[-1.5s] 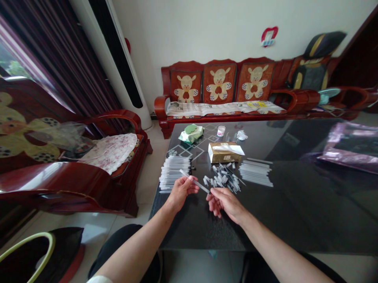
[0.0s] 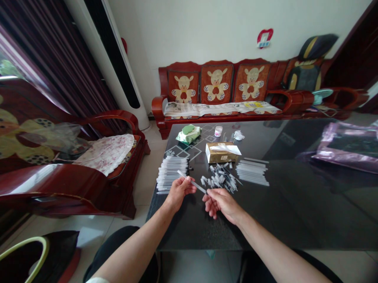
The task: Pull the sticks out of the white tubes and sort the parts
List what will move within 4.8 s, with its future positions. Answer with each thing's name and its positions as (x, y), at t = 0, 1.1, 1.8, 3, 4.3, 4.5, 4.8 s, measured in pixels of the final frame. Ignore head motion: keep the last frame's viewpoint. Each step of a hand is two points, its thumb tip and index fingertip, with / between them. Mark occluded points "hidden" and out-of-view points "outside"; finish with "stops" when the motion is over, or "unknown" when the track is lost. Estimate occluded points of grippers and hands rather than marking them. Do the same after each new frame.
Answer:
translucent white tube: (192, 182) (190, 180) (170, 169) (212, 201) (258, 182) stops
left hand: (191, 177)/(194, 182) (188, 176)/(191, 179) (172, 165)/(174, 167) (203, 188)/(204, 191) (191, 180)/(191, 189) stops
right hand: (208, 190)/(205, 200) (223, 182)/(224, 185) (226, 186)/(227, 192) (208, 196)/(202, 208) (252, 181)/(250, 181) (254, 184)/(252, 186) (252, 181)/(251, 184)

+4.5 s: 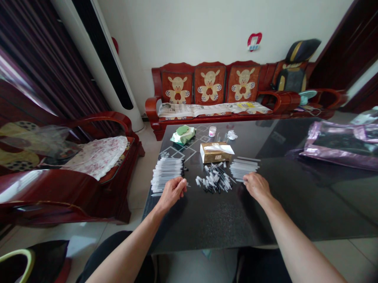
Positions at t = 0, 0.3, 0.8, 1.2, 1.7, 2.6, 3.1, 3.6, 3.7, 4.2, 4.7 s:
translucent white tube: hidden hidden hidden hidden hidden (179, 191) (186, 195) (193, 179) (191, 185) stops
left hand: (186, 181)/(186, 191) (186, 182)/(186, 191) (197, 192)/(195, 199) (199, 193)/(199, 198) (170, 178)/(171, 178) (198, 194)/(198, 195) (202, 199)/(204, 199) (194, 185)/(197, 188) (190, 181)/(193, 182) (188, 180)/(192, 183) (188, 179)/(191, 183)
right hand: (247, 182)/(245, 184) (245, 179)/(244, 182) (208, 194)/(206, 195) (205, 198)/(208, 205) (222, 181)/(225, 186) (203, 194)/(203, 201) (202, 198)/(203, 205) (210, 188)/(208, 193) (207, 191)/(206, 196) (207, 190)/(204, 202) (205, 191)/(204, 198)

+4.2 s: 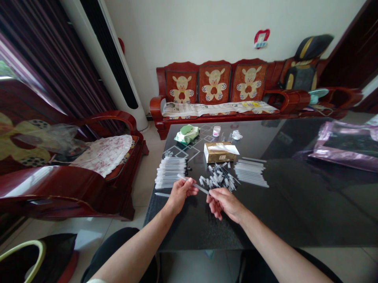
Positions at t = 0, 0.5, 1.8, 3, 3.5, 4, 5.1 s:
translucent white tube: (193, 184) (192, 184) (192, 184) (190, 182) (179, 174) (182, 177) (205, 193)
left hand: (192, 179)/(195, 183) (192, 178)/(194, 183) (192, 179)/(195, 184) (190, 178)/(192, 181) (179, 170)/(180, 173) (183, 173)/(184, 176) (199, 186)/(200, 186)
right hand: (211, 190)/(208, 202) (209, 191)/(208, 198) (208, 191)/(207, 200) (215, 188)/(214, 192) (245, 178)/(245, 182) (259, 180)/(257, 182) (211, 197)/(208, 203)

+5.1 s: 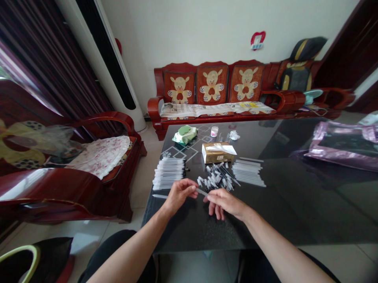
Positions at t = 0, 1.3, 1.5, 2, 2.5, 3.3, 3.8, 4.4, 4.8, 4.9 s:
translucent white tube: (203, 193) (249, 176) (251, 173) (247, 174) hidden hidden hidden hidden hidden hidden
translucent white tube: (165, 197) (165, 197) (165, 197) (165, 197) (165, 197) (167, 198) (193, 197) (189, 187) stops
left hand: (196, 186)/(197, 186) (192, 184)/(192, 191) (193, 188)/(193, 190) (195, 193)/(196, 191) (202, 198)/(199, 195) (173, 199)/(175, 197) (198, 196)/(200, 196) (191, 181)/(195, 186) stops
right hand: (209, 197)/(206, 203) (241, 174)/(238, 173) (251, 173)/(248, 172) (243, 174)/(239, 172) (203, 200)/(205, 207) (219, 184)/(218, 188) (203, 195)/(205, 205) (206, 190)/(203, 202) (204, 195)/(205, 200) (204, 194)/(204, 199)

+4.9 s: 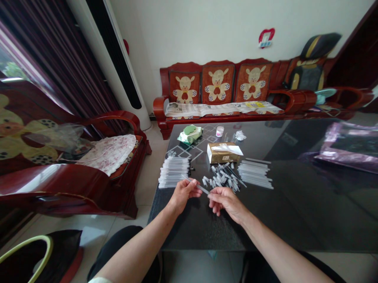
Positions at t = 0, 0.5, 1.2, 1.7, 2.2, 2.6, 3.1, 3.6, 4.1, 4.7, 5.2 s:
translucent white tube: (198, 186) (198, 186) (199, 187) (199, 187) (195, 183) (195, 184) (197, 185) (184, 175) (193, 182) (209, 191) (255, 173)
left hand: (196, 180)/(200, 185) (196, 180)/(200, 185) (197, 181)/(200, 185) (198, 181)/(200, 185) (194, 178)/(196, 182) (195, 180)/(197, 183) (197, 181)/(199, 184) (185, 173)/(183, 173) (192, 178)/(191, 179) (202, 186)/(203, 186) (176, 177)/(180, 174)
right hand: (210, 194)/(210, 198) (212, 191)/(209, 200) (211, 191)/(208, 201) (209, 196)/(211, 200) (216, 191)/(217, 196) (230, 187)/(229, 187) (217, 190)/(217, 199) (248, 179)/(246, 183) (251, 180)/(251, 183) (216, 197)/(214, 201) (260, 174)/(257, 172)

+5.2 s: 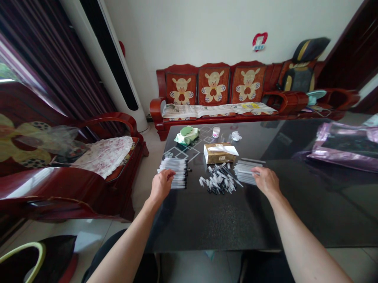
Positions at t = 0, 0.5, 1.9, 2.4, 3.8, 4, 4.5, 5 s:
translucent white tube: hidden (173, 188) (191, 183) (191, 184) (192, 183) (192, 183) (192, 183) (189, 182)
left hand: (173, 178)/(176, 175) (175, 189)/(178, 187) (190, 179)/(193, 182) (190, 179)/(193, 182) (191, 179)/(193, 182) (191, 179)/(193, 182) (190, 179)/(193, 182) (188, 177)/(189, 180)
right hand: (255, 174)/(252, 171) (242, 171)/(240, 168) (209, 188)/(206, 200) (207, 194)/(208, 198) (208, 191)/(207, 197) (208, 192)/(208, 199) (208, 190)/(207, 199) (215, 191)/(216, 194)

